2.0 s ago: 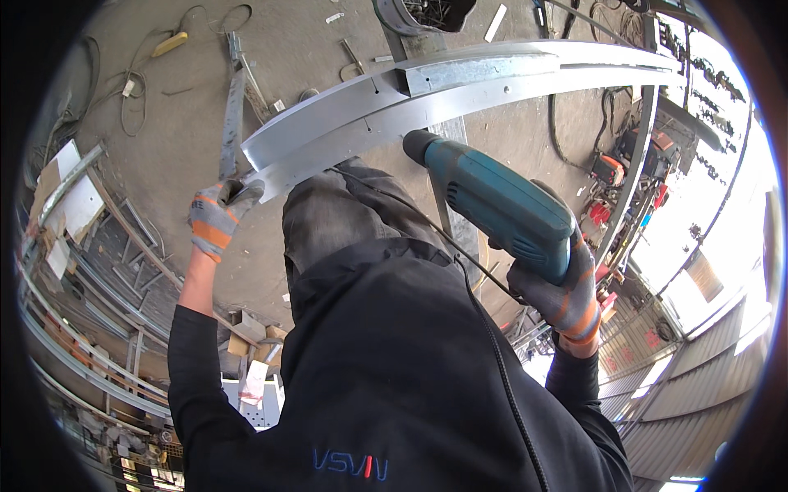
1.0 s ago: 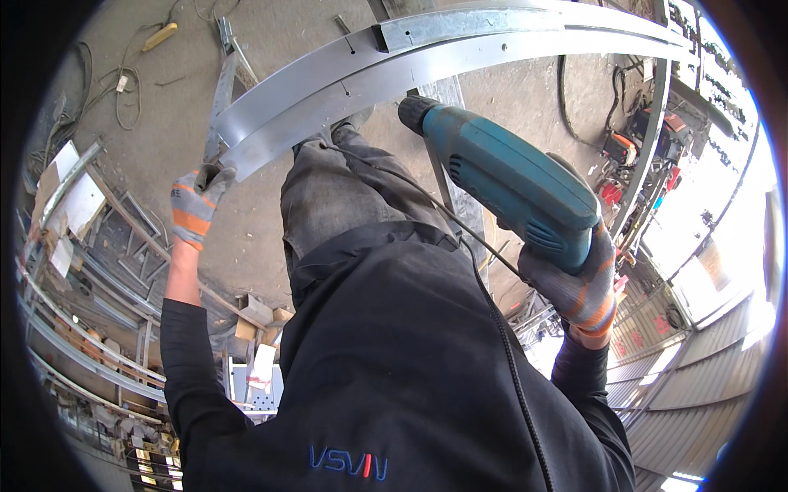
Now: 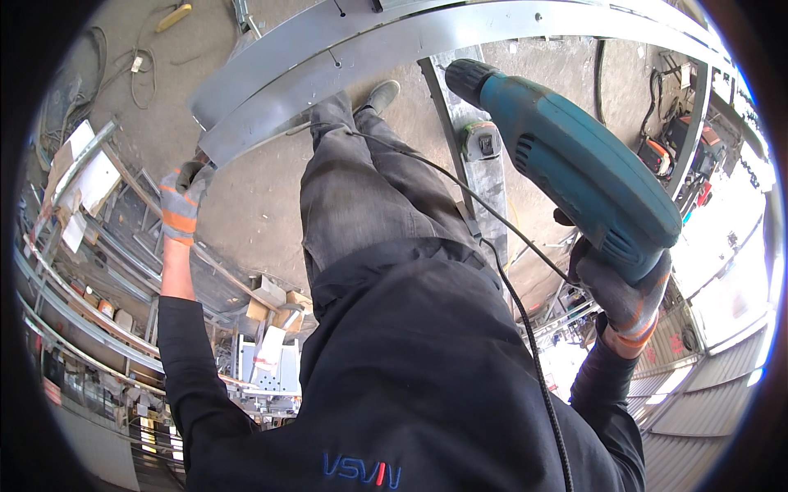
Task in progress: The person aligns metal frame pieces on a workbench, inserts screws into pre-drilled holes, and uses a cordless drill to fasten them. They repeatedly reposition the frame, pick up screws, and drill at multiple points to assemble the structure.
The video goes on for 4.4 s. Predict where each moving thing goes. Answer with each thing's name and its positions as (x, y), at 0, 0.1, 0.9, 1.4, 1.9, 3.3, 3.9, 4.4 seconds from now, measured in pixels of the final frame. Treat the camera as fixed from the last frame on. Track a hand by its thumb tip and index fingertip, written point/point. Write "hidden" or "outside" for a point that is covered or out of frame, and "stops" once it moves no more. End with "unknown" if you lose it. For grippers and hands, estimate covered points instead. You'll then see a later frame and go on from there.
teal corded drill: (579, 166) (589, 164) (632, 137) (646, 137) (651, 117) (644, 97) (647, 92) (638, 91)
left hand: (205, 170)/(205, 169) (206, 170)/(206, 170) (206, 172)/(204, 172) (196, 165)/(200, 174) (204, 157)/(208, 155) (224, 158)/(215, 148) (221, 173)/(215, 155) (219, 183)/(212, 160)
right hand: (592, 260)/(609, 188) (600, 257)/(619, 183) (641, 233)/(651, 153) (646, 219)/(660, 154) (653, 189)/(660, 135) (668, 180)/(682, 90) (685, 180)/(683, 76) (685, 181)/(673, 80)

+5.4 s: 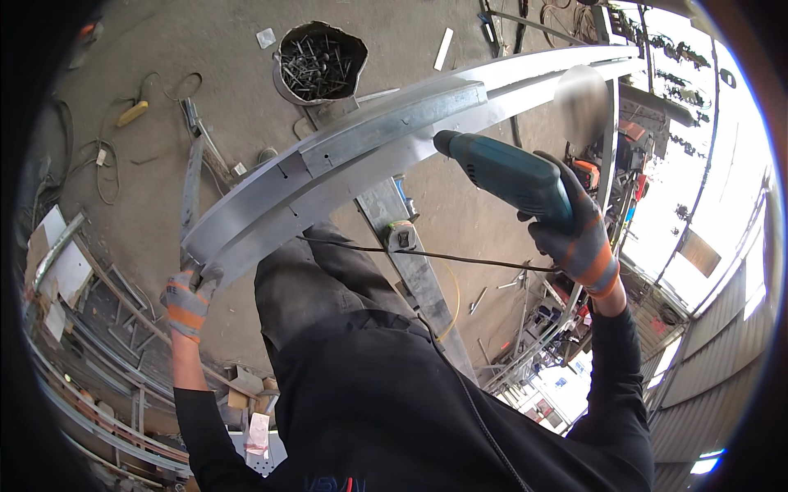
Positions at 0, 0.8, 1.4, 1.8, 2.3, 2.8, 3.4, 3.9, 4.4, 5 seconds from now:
teal corded drill: (511, 176) (544, 244) (479, 277) (445, 328) (364, 397) (338, 413) (451, 364) (441, 322) (441, 320) (473, 329)
short narrow steel bar: (197, 276) (199, 258) (191, 259) (199, 275) (190, 288) stops
left hand: (214, 276)/(202, 276) (210, 260)/(203, 263) (187, 247)/(195, 241) (191, 287)/(177, 271) (265, 427)/(271, 424) (249, 446)/(256, 452) (301, 409)/(299, 395) (350, 380)/(357, 361) (380, 374)/(387, 357) (359, 375)/(363, 351)
right hand: (537, 224)/(536, 156) (564, 307)/(566, 262) (507, 355)/(501, 311) (458, 418)/(457, 374) (366, 480)/(367, 454) (352, 490)/(354, 463) (439, 432)/(474, 419) (428, 352)/(448, 342) (428, 347)/(453, 342) (467, 360)/(473, 356)

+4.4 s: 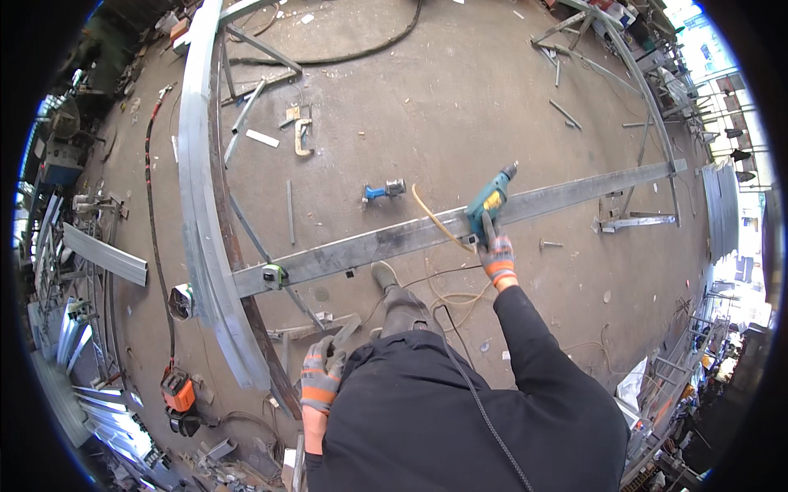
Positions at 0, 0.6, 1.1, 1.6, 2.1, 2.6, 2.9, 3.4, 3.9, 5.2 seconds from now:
teal corded drill: (489, 204) (494, 177) (363, 313) (342, 284) (329, 273) stops
short narrow steel bar: (280, 400) (280, 400) (280, 400) (279, 387) (285, 395) (301, 393) (330, 396) (382, 371) (362, 333) (290, 424)
left hand: (343, 354)/(332, 339) (355, 364)/(341, 346) (284, 406)/(267, 409) (285, 389)/(277, 388) (292, 409)/(287, 410) (316, 429)/(306, 427) (347, 436)/(336, 435) (375, 395)/(368, 396) (368, 392)/(361, 392) (307, 411)/(311, 411)
right hand: (483, 246)/(486, 214) (494, 217)/(500, 202) (356, 321)/(359, 315) (344, 301)/(339, 296) (357, 336)/(348, 321) (329, 353)/(320, 341) (307, 352)/(301, 342) (386, 352)/(378, 343) (397, 334)/(394, 318) (228, 222)/(225, 207)

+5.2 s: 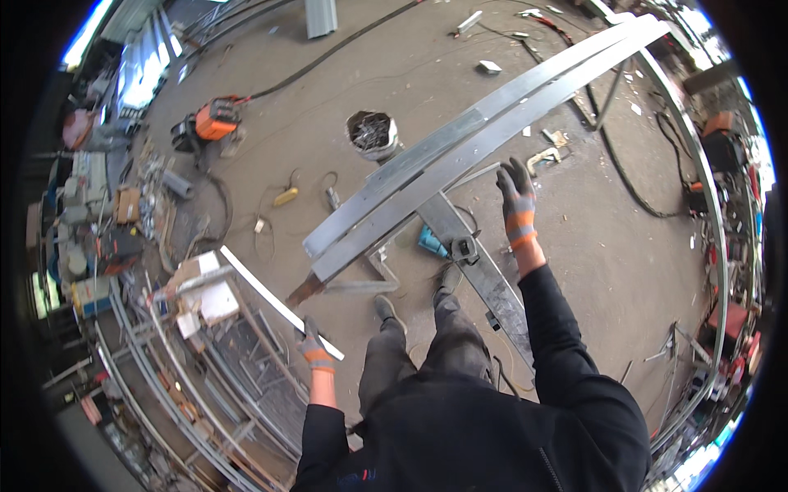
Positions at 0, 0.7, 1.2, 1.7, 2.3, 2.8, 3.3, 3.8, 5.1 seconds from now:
short narrow steel bar: (281, 305) (296, 332) (310, 287) (328, 270) (315, 286) (302, 372) (427, 455) outside outside
left hand: (308, 318)/(309, 319) (292, 376)/(287, 376) (294, 308)/(289, 297) (332, 276)/(328, 266) (305, 307)/(301, 294) (323, 396)/(326, 399) (434, 450)/(440, 450) outside outside
right hand: (503, 174)/(510, 159) (362, 344)/(341, 336) (344, 351)/(342, 328) (343, 348)/(346, 326) (341, 344)/(337, 328) unknown

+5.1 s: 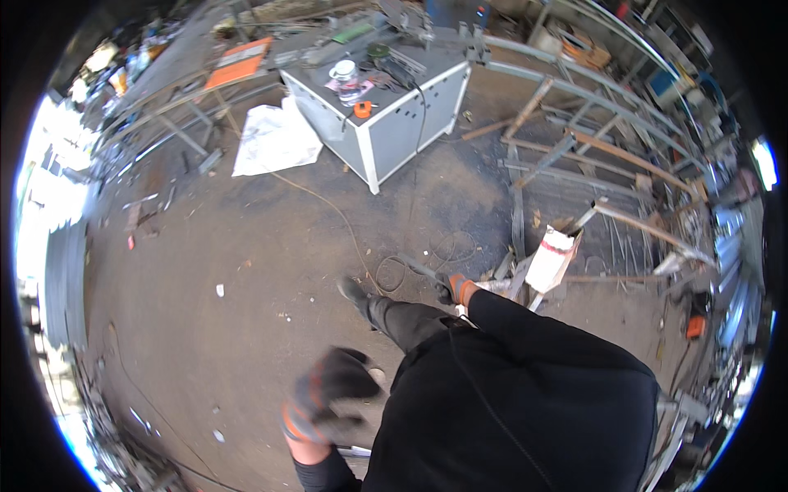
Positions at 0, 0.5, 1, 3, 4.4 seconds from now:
short narrow steel bar: (425, 272) (270, 214) (179, 178) (152, 267) hidden
left hand: (359, 412)/(364, 395) (227, 343)/(234, 350) (169, 206)/(174, 212) (153, 249)/(157, 246) (559, 309)/(558, 295)
right hand: (439, 284)/(437, 288) (428, 239)/(431, 240) (187, 182)/(193, 184) (143, 228)/(145, 226) (423, 475)/(417, 474)

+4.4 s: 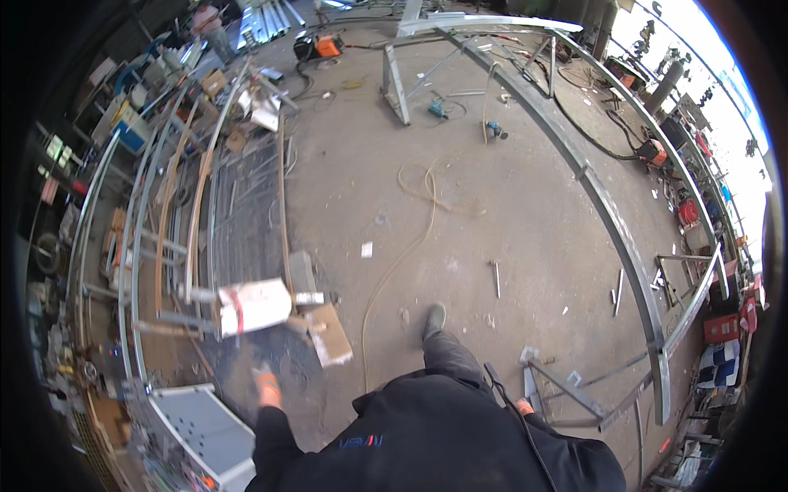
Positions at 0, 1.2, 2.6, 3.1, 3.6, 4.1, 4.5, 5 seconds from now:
short narrow steel bar: hidden (378, 50) (386, 40) (389, 38) hidden hidden hidden (389, 34)
left hand: (267, 359)/(258, 358) (369, 57)/(365, 61) (387, 39)/(385, 41) (393, 39)/(392, 40) stops
right hand: (502, 406)/(504, 408) (424, 60)/(426, 64) (468, 36)/(471, 38) stops

